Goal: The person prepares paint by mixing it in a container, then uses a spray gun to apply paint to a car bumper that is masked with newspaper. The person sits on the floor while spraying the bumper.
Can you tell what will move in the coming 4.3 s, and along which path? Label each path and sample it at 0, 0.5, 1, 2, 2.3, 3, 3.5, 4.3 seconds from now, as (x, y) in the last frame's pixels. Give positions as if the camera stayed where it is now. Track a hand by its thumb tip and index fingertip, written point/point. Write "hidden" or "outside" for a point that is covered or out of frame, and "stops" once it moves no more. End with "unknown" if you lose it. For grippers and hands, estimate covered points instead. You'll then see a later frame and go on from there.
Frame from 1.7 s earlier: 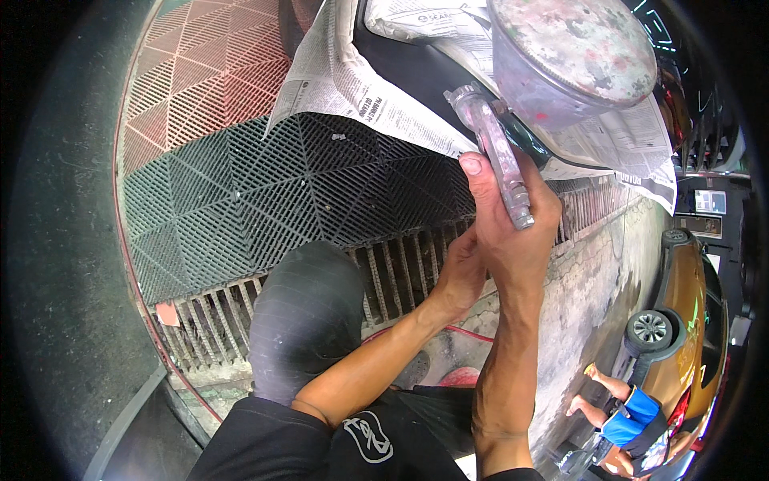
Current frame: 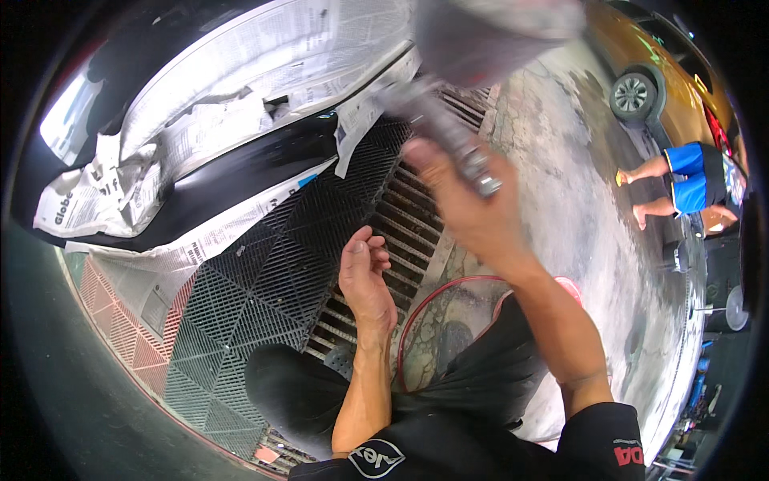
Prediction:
grey paint spray gun with cup: (449, 102) (591, 109) (522, 120) (411, 128) (412, 125) (439, 136) (460, 148) (456, 156)
left hand: (359, 243)/(367, 228) (409, 242)/(414, 234) (396, 250)/(410, 255) (308, 250)/(296, 238) (305, 251)/(292, 241) (309, 261)/(305, 245) (366, 87)/(401, 61) (353, 59)/(409, 41)
right hand: (405, 158)/(409, 130) (584, 91)/(554, 95) (531, 66)/(514, 78) (401, 137)/(398, 119) (399, 130)/(394, 113) (424, 130)/(415, 118) (455, 142)/(444, 131) (454, 147)/(443, 135)

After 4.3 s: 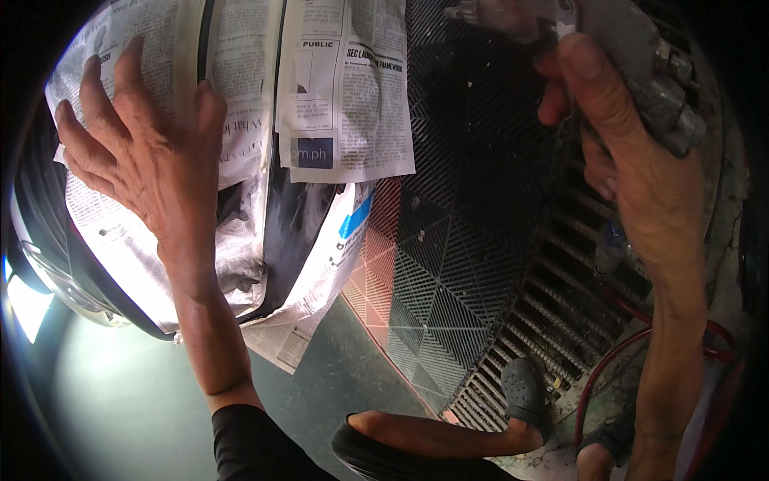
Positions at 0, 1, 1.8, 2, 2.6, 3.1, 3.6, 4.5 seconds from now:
grey paint spray gun with cup: (613, 46) (402, 60) (320, 107) (319, 104) (328, 93) (330, 79) (350, 76) (305, 98)
left hand: (212, 87)/(153, 36) (447, 286)/(453, 268) (512, 276)/(502, 259) stops
right hand: (563, 11)/outside (360, 146)/(354, 79) (271, 175)/(312, 156) (272, 172)/(316, 151) (272, 159)/(316, 151) (277, 130)/(273, 125) (288, 110)/(282, 120) (238, 146)/(251, 127)

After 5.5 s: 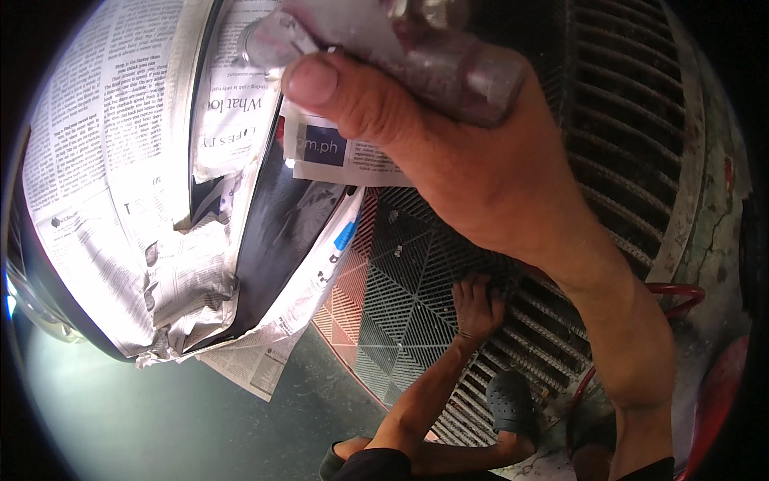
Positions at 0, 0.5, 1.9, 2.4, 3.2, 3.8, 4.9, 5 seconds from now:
grey paint spray gun with cup: (384, 42) (439, 32) (469, 26) outside hidden hidden hidden hidden
left hand: (494, 292)/(484, 275) (494, 291)/(485, 275) (495, 291)/(486, 275) (499, 289)/(489, 272) (490, 266)/(494, 222) (492, 253)/(480, 222) (516, 265)/(467, 227) (519, 257)/(469, 222)
right hand: (317, 67)/(337, 95) (302, 62)/(326, 97) (325, 118)/(330, 82) (338, 48)/(419, 98) unknown

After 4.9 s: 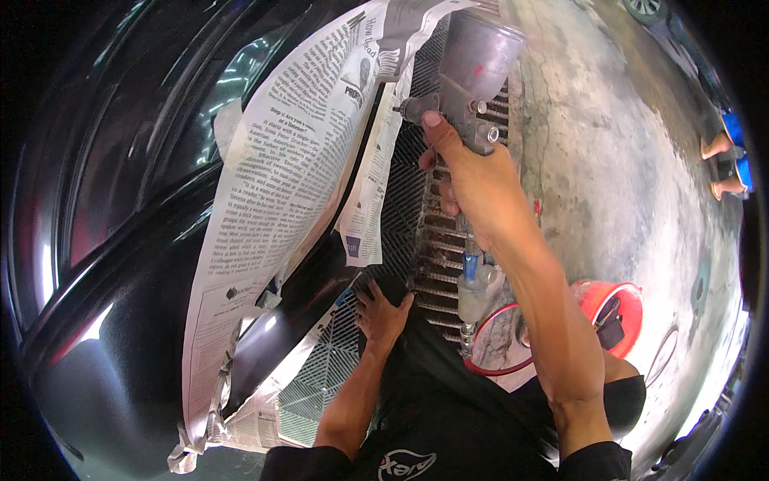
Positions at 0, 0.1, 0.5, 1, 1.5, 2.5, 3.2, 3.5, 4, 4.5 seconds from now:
grey paint spray gun with cup: (463, 106) (461, 109) (459, 105) (456, 106) (456, 101) (457, 115) (448, 118) (450, 93) (446, 110) (448, 100)
right hand: (427, 110)/(428, 141) (424, 120)/(426, 153) (426, 113)/(426, 144) (426, 114)/(421, 150) (426, 108)/(427, 135) (433, 128)/(424, 160) (417, 135)/(422, 157) (419, 105)/(426, 129) (424, 119)/(418, 153) (421, 115)/(422, 151)

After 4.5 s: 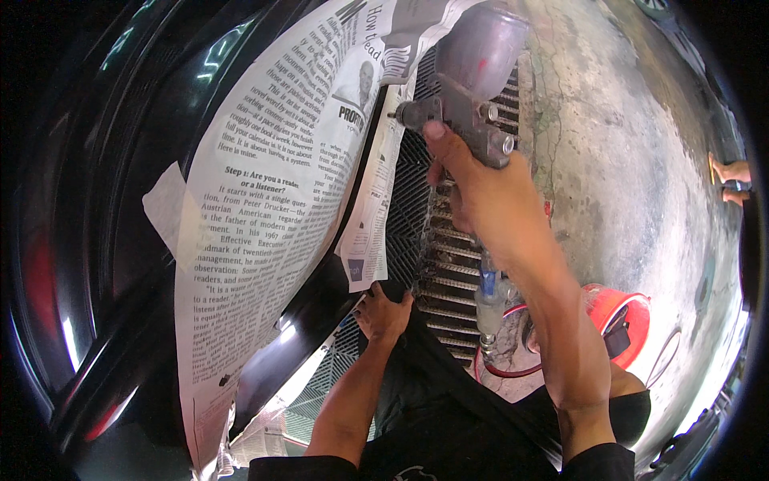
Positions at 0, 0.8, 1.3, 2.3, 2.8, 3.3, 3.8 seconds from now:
grey paint spray gun with cup: (465, 108) (469, 114) (477, 86) (468, 143) (459, 133) (530, 82) (647, 152)
right hand: (432, 128)/(431, 168) (439, 127)/(433, 161) (444, 97)/(441, 144) (442, 161)/(434, 195) (429, 154)/(427, 185) (498, 72)/(484, 92) (641, 120)/(634, 122)

